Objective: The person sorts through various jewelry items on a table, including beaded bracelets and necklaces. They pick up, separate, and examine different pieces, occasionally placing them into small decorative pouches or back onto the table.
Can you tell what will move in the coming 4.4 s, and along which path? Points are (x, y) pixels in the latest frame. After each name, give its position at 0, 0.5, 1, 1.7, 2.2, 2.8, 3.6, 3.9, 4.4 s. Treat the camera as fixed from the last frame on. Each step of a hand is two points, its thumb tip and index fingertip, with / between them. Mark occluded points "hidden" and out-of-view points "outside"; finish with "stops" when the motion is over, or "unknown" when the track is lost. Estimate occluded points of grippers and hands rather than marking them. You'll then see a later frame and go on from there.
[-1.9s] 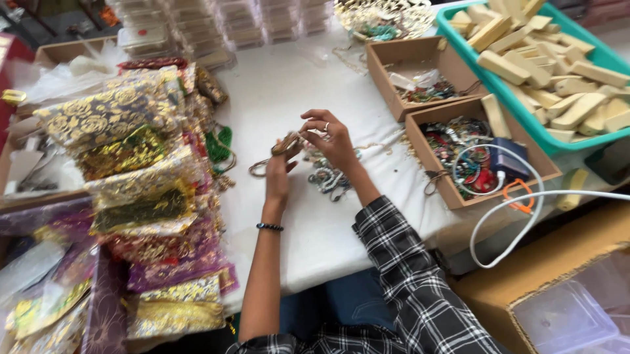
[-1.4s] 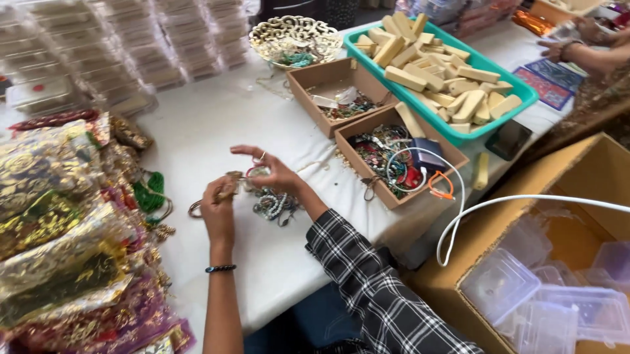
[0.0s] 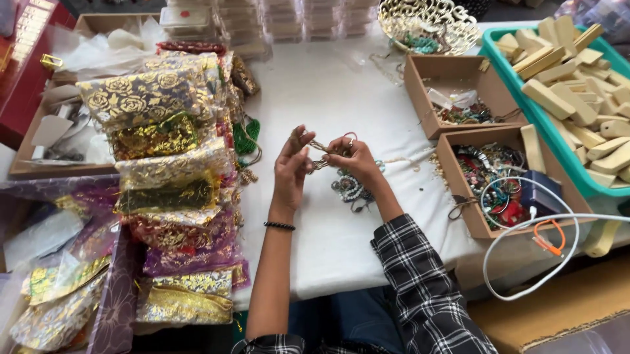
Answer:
brown multi-strand beaded necklace: (319, 153) (311, 152) (318, 152) (320, 157) (321, 149) (267, 120) (294, 120) (307, 117) (304, 128)
left hand: (304, 151)/(301, 128) (317, 165)/(310, 139) (325, 161)/(330, 157) (325, 164)/(325, 153) (321, 159)/(300, 139) (323, 157)/(313, 143) (304, 144)/(304, 135) (286, 141)/(294, 134) (303, 147)/(300, 138)
right hand: (327, 158)/(329, 152) (325, 149)/(321, 142) (321, 160)/(308, 146) (318, 159)/(311, 147) (318, 147)/(312, 135) (261, 110)/(254, 99) (294, 111)/(293, 99) (306, 108)/(307, 97) (302, 116)/(302, 107)

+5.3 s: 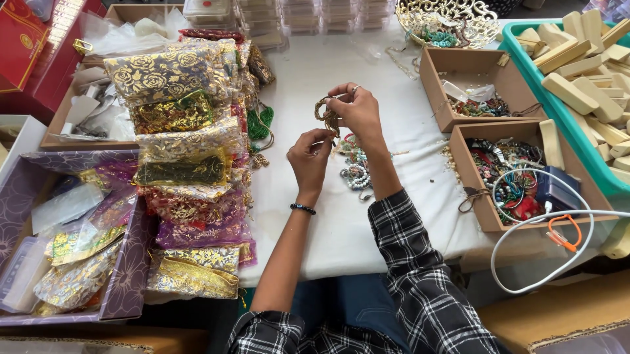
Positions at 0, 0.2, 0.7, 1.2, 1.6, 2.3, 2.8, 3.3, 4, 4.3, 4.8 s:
brown multi-strand beaded necklace: (328, 114) (330, 111) (327, 112) (333, 109) (332, 110) (323, 113) (334, 130) (339, 128) (331, 135) stops
left hand: (329, 136)/(329, 131) (334, 140)/(334, 132) (335, 141)/(333, 131) (325, 135)/(321, 127) (316, 130)/(314, 123) (330, 138)/(327, 132) (330, 141)/(333, 138) (325, 141)/(324, 139) (328, 136)/(331, 136) (327, 138)/(331, 140) (325, 131)/(324, 130)
right hand: (329, 100)/(331, 94) (332, 97)/(335, 92) (330, 99)/(332, 93) (336, 94)/(339, 88) (337, 94)/(340, 88) (326, 101)/(328, 94) (338, 113)/(337, 108) (344, 145)/(347, 137) (340, 138)/(340, 139) (339, 137)/(340, 137) (340, 135)/(340, 131)

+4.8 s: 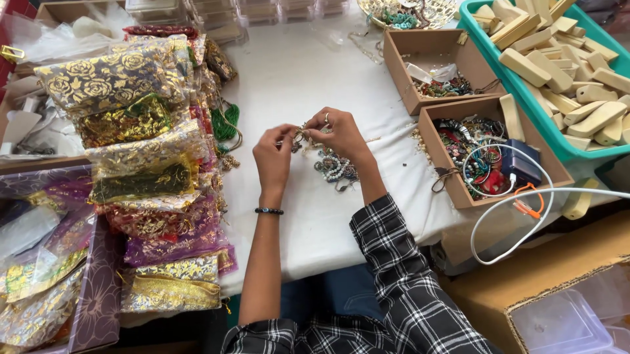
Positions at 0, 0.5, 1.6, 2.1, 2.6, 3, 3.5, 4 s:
brown multi-strand beaded necklace: (298, 136) (307, 138) (312, 139) (314, 142) (305, 142) (298, 139) (261, 135) (304, 113)
left hand: (290, 130)/(290, 129) (298, 139)/(300, 126) (306, 140)/(302, 124) (300, 139)/(299, 131) (292, 138)/(291, 133) (282, 127)/(279, 124) (242, 131)/(260, 113) (268, 130)/(278, 134)
right hand: (306, 133)/(307, 128) (310, 125)/(306, 122) (315, 125)/(313, 122) (307, 128)/(307, 127) (298, 133)/(296, 134) (360, 97)/(355, 104) (282, 160)/(279, 151) (325, 106)/(323, 100)

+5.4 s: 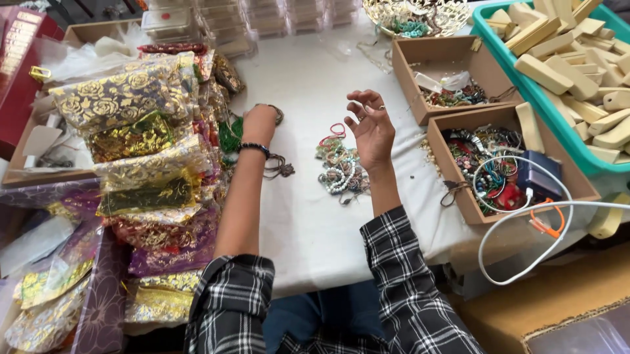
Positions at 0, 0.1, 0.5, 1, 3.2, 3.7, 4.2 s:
red cord: (336, 132) (336, 132) (334, 130) (338, 110) (402, 137) (430, 136) hidden
left hand: (267, 119)/(269, 120) (270, 114)/(271, 118) (324, 137)/(322, 134) (313, 108)/(317, 123) unknown
right hand: (368, 109)/(364, 97) (372, 109)/(368, 97) (349, 117)/(345, 101) (339, 112)/(333, 114) (397, 102)/(397, 93) (392, 101)/(390, 91) (370, 98)/(356, 89)

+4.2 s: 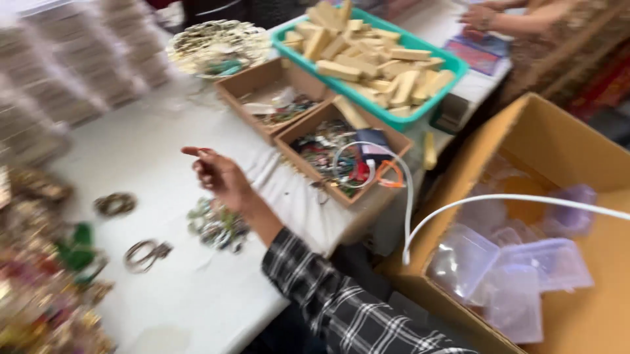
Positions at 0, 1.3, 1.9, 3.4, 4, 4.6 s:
pale green bead strand: (201, 213) (215, 214) (172, 205) (150, 239) (168, 243) (144, 245)
left hand: (90, 219)/outside (213, 219)/(207, 217) (147, 216)/(156, 213) (86, 242)/(92, 237) (124, 226)/(128, 227) (215, 216)/(212, 208)
right hand: (204, 150)/(187, 147) (227, 139)/(216, 144) (246, 127)/(235, 121) (212, 163)/(207, 162) (228, 143)/(224, 142) (210, 162)/(204, 162)

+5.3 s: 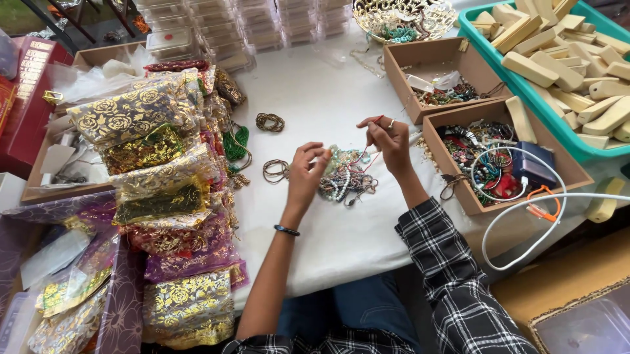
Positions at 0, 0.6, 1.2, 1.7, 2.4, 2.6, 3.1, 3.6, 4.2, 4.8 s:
red cord: (369, 155) (348, 125) (344, 148) (334, 160) (323, 150) (321, 147) (328, 158) (323, 156) (306, 154) (265, 129)
left hand: (328, 154)/(327, 152) (284, 151)/(301, 157) (319, 153)/(335, 170) (317, 151)/(348, 163) (295, 144)/(321, 143) (311, 152)/(328, 152) (311, 151)/(333, 159) (323, 158)/(329, 160) (309, 154)/(314, 155) (277, 142)/(255, 141)
right hand: (369, 125)/(360, 129) (399, 107)/(393, 119) (356, 141)/(352, 142) (338, 153)/(336, 148) (342, 151)/(336, 146) (341, 151)/(332, 146) (338, 152)/(334, 148) (331, 161)/(319, 147) (311, 155)/(309, 146) (273, 123)/(268, 116)

